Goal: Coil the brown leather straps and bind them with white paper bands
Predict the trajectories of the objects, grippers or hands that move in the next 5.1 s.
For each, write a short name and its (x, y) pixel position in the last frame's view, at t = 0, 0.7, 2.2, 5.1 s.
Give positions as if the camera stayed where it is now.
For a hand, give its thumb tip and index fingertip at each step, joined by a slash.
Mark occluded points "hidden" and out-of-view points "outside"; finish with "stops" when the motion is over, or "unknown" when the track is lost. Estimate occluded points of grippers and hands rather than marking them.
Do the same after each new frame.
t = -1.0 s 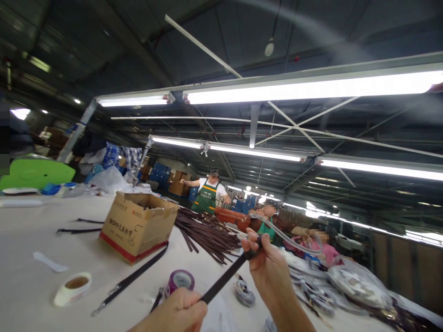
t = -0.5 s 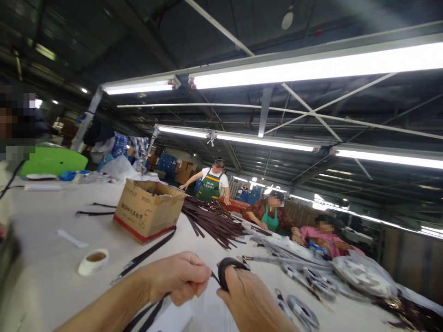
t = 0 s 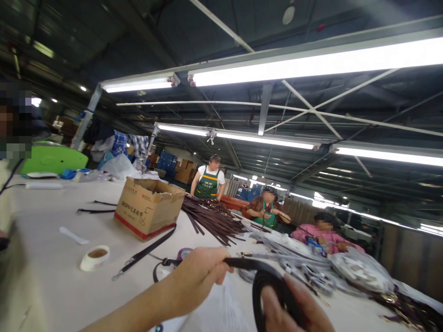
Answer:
dark brown leather strap with metal clasp: (271, 286) (285, 230) (267, 292) outside
left hand: (229, 268)/(225, 286) (232, 253)/(230, 272) (242, 296)/(245, 322) outside
right hand: (285, 266)/(273, 297) (297, 228)/(274, 211) (299, 291)/(257, 273) unknown

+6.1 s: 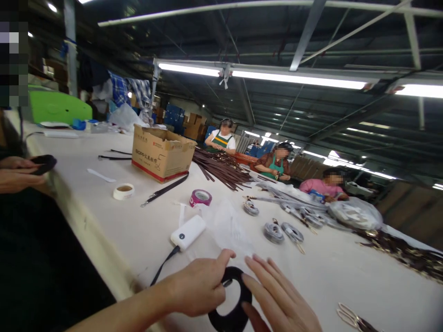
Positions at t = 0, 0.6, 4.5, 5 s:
dark brown leather strap with metal clasp: (230, 299) outside (213, 269) (221, 271)
left hand: (218, 291)/(234, 258) (223, 319)/(235, 263) (210, 261)/(214, 254) (216, 275)/(223, 263)

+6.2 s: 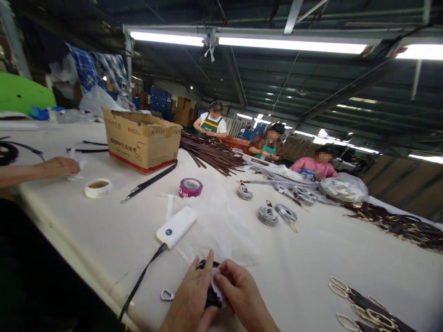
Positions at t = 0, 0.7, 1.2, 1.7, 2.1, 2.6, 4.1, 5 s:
dark brown leather strap with metal clasp: (210, 284) (214, 271) (214, 272) (213, 278) (215, 278) (214, 274) (215, 286) (225, 277)
white paper band: (217, 284) (222, 285) (223, 283) (221, 280) (221, 279) (221, 286) (225, 278) (232, 300)
left hand: (205, 309)/(211, 257) (219, 304)/(231, 274) (215, 295)/(225, 304) (210, 277)/(215, 288) (210, 279)/(219, 265) (213, 282)/(223, 272) (212, 288)/(221, 298) (224, 305)/(234, 295)
right hand: (214, 273)/(216, 280) (222, 274)/(220, 285) (222, 273)/(222, 282) (223, 277)/(219, 273) (225, 275)/(220, 272) (224, 272)/(223, 278) (228, 262)/(226, 272) (251, 319)/outside

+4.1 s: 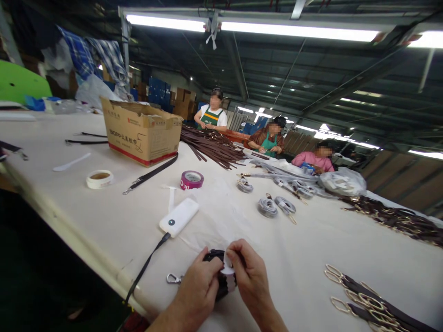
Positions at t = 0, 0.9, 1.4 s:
dark brown leather strap with metal clasp: (217, 272) (227, 264) (241, 304)
white paper band: (228, 265) (235, 285) (250, 297)
left hand: (215, 274)/(223, 283) (226, 289)/(235, 281) (253, 293)/(262, 309)
right hand: (230, 250)/(229, 259) (253, 301)/(248, 315) (273, 286)/(266, 308)

